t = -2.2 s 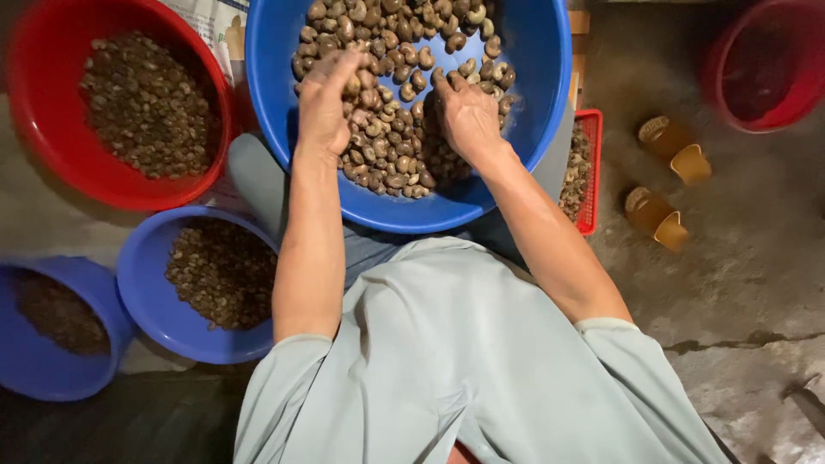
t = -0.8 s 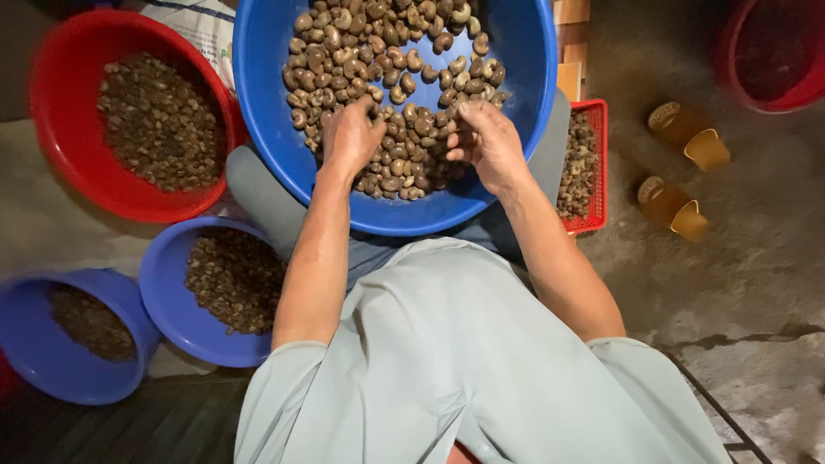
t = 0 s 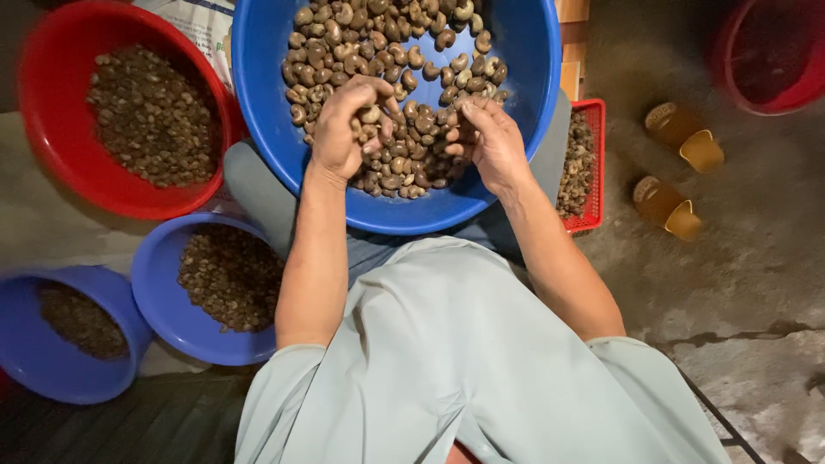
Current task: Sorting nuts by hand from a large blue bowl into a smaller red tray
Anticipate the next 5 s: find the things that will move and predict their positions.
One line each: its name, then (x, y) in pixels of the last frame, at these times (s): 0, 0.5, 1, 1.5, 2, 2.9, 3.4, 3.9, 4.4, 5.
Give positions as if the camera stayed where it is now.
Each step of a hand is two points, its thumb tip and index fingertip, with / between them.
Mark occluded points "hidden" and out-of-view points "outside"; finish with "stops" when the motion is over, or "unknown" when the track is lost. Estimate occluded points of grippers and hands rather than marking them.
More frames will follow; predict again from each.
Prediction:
handful of raw cashew nuts: (367, 125) (454, 155) (533, 152) (574, 176) hidden hidden hidden hidden hidden hidden
left hand: (374, 92)/(391, 93) (469, 154)/(475, 139) (440, 122)/(444, 110) (460, 152)/(478, 116) (425, 156)/(430, 136) (383, 150)/(381, 128) (388, 141)/(388, 115) (432, 108)/(416, 57) (414, 89)/(395, 51) (426, 74)/(409, 26)
right hand: (463, 106)/(461, 108) (461, 116)/(442, 128) (544, 115)/(523, 123) (584, 153)/(577, 158) (579, 168)/(573, 173) (494, 91)/(503, 58) (444, 135)/(456, 91) (450, 147)/(458, 120) stops

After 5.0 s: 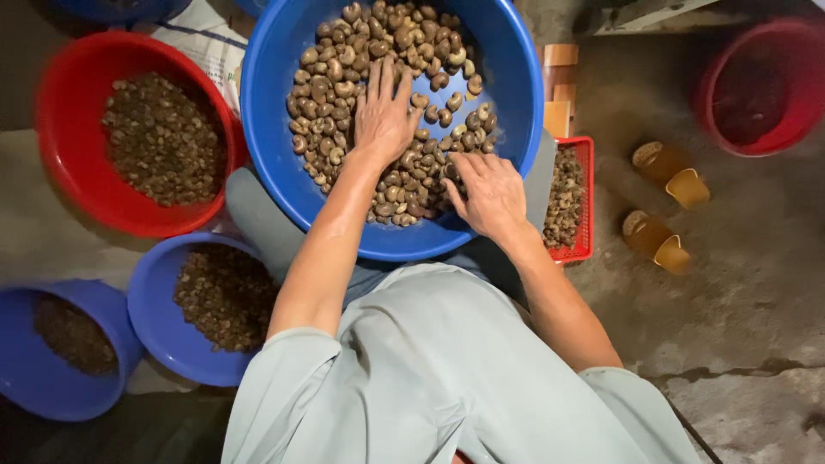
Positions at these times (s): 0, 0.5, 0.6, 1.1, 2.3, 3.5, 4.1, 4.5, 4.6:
handful of raw cashew nuts: hidden hidden hidden hidden hidden (356, 122) (333, 142) (348, 166) (348, 165)
left hand: (421, 110)/(407, 67) (425, 133)/(415, 110) (420, 114)/(417, 97) (407, 116)/(416, 81) (414, 118)/(410, 103) (360, 100)/(361, 90) (347, 144)/(353, 124) (349, 174)/(369, 157) (353, 171)/(371, 156)
right hand: (445, 178)/(453, 154) (446, 178)/(451, 156) (445, 179)/(452, 155) (445, 179)/(452, 156) (454, 182)/(460, 161) (454, 180)/(461, 160) (451, 183)/(459, 163) (401, 154)/(403, 119) (383, 143)/(386, 104)

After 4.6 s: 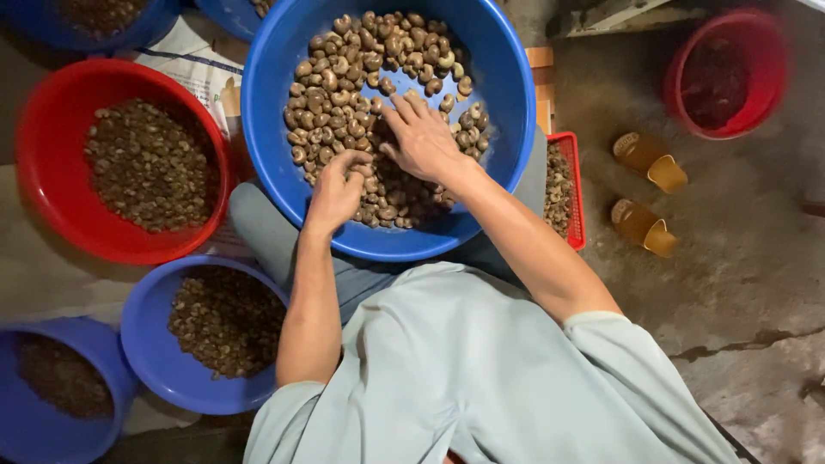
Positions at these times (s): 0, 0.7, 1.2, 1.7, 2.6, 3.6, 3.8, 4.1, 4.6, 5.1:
handful of raw cashew nuts: (352, 171) (348, 175) (350, 175) (353, 176) (358, 173) (376, 74) (377, 72) (373, 76) (383, 71) (383, 88)
left hand: (357, 176)/(373, 161) (353, 174)/(368, 165) (349, 178)/(367, 164) (353, 181)/(371, 167) (367, 174)/(378, 164) (397, 74)/(382, 68) (400, 69)/(386, 66) (386, 66)/(381, 65) (405, 65)/(385, 55) (387, 72)/(395, 66)
right hand: (383, 149)/(383, 110) (376, 108)/(367, 87) (382, 123)/(370, 103) (357, 127)/(357, 98) (437, 160)/(442, 126) (475, 158)/(480, 141) (475, 158)/(479, 142) (472, 156)/(477, 143) stops

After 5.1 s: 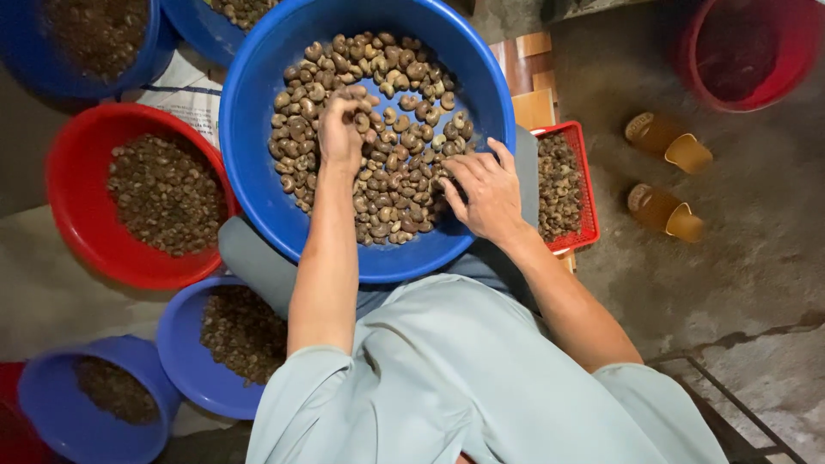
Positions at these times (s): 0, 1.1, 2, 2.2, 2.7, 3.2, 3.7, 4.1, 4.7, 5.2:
handful of raw cashew nuts: (355, 116) (394, 123) (408, 117) (412, 119) (417, 128) (427, 126) (370, 174) (355, 188) stops
left hand: (356, 100)/(364, 92) (420, 110)/(419, 98) (437, 109)/(436, 83) (440, 114)/(437, 91) (433, 131)/(438, 123) (447, 120)/(440, 112) (371, 147)/(385, 147) (360, 164)/(368, 165) (368, 181)/(375, 179) (368, 186)/(378, 185)
right hand: (442, 179)/(444, 164) (439, 178)/(444, 164) (443, 178)/(443, 162) (443, 178)/(443, 163) (440, 176)/(444, 163) (443, 177)/(448, 164) (443, 177)/(448, 162) (439, 182)/(446, 166) (399, 144)/(401, 102) (396, 141)/(388, 124)

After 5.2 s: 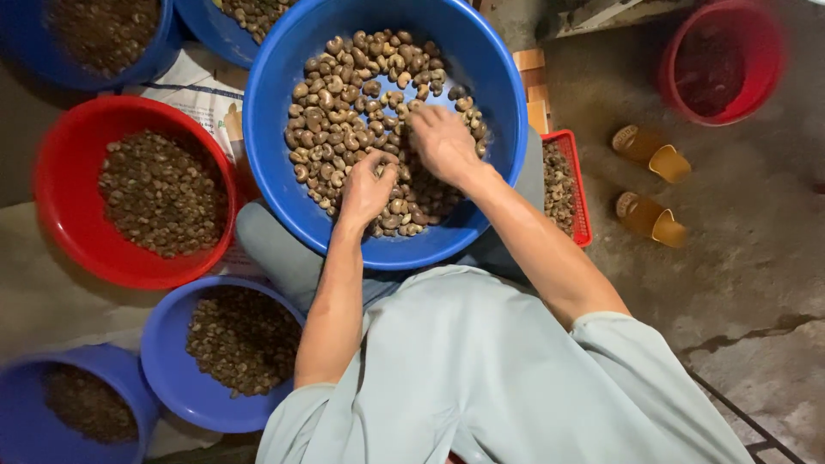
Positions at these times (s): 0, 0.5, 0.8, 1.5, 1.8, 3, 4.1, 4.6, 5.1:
left hand: (390, 169)/(398, 169) (390, 168)/(398, 169) (396, 160)/(400, 169) (392, 154)/(390, 159) (394, 157)/(388, 167) (395, 156)/(391, 169) (396, 157)/(393, 169) (387, 154)/(387, 157) (391, 152)/(387, 155)
right hand: (415, 129)/(409, 113) (446, 101)/(434, 83) (437, 110)/(438, 81) (408, 148)/(407, 136) (417, 136)/(419, 124) (430, 101)/(421, 92) (423, 102)/(439, 85) (412, 119)/(417, 104) (400, 158)/(397, 144)

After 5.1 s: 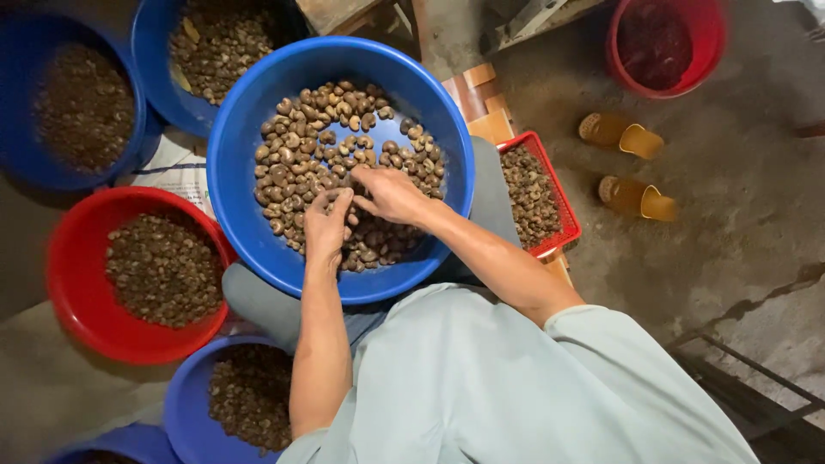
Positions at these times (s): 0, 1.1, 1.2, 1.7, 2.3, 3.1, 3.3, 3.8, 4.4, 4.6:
handful of raw cashew nuts: (334, 204) (334, 214) (335, 215) (338, 216) (336, 216) (336, 217) (337, 217) (340, 213) (342, 209) (352, 217)
left hand: (348, 193)/(347, 196) (329, 195)/(336, 188) (329, 192)/(335, 189) (334, 190)/(338, 193) (335, 191)/(339, 193) (339, 191)/(342, 195) (338, 190)/(342, 195) (338, 190)/(341, 192) (340, 191)/(341, 187) (350, 194)/(353, 189)
right hand: (359, 196)/(353, 184) (361, 199)/(351, 159) (366, 201)/(353, 163) (367, 200)/(360, 162) (370, 207)/(363, 171) (347, 163)/(337, 122) (353, 165)/(342, 125) (352, 187)/(350, 174) (355, 186)/(340, 205) (361, 186)/(346, 199)

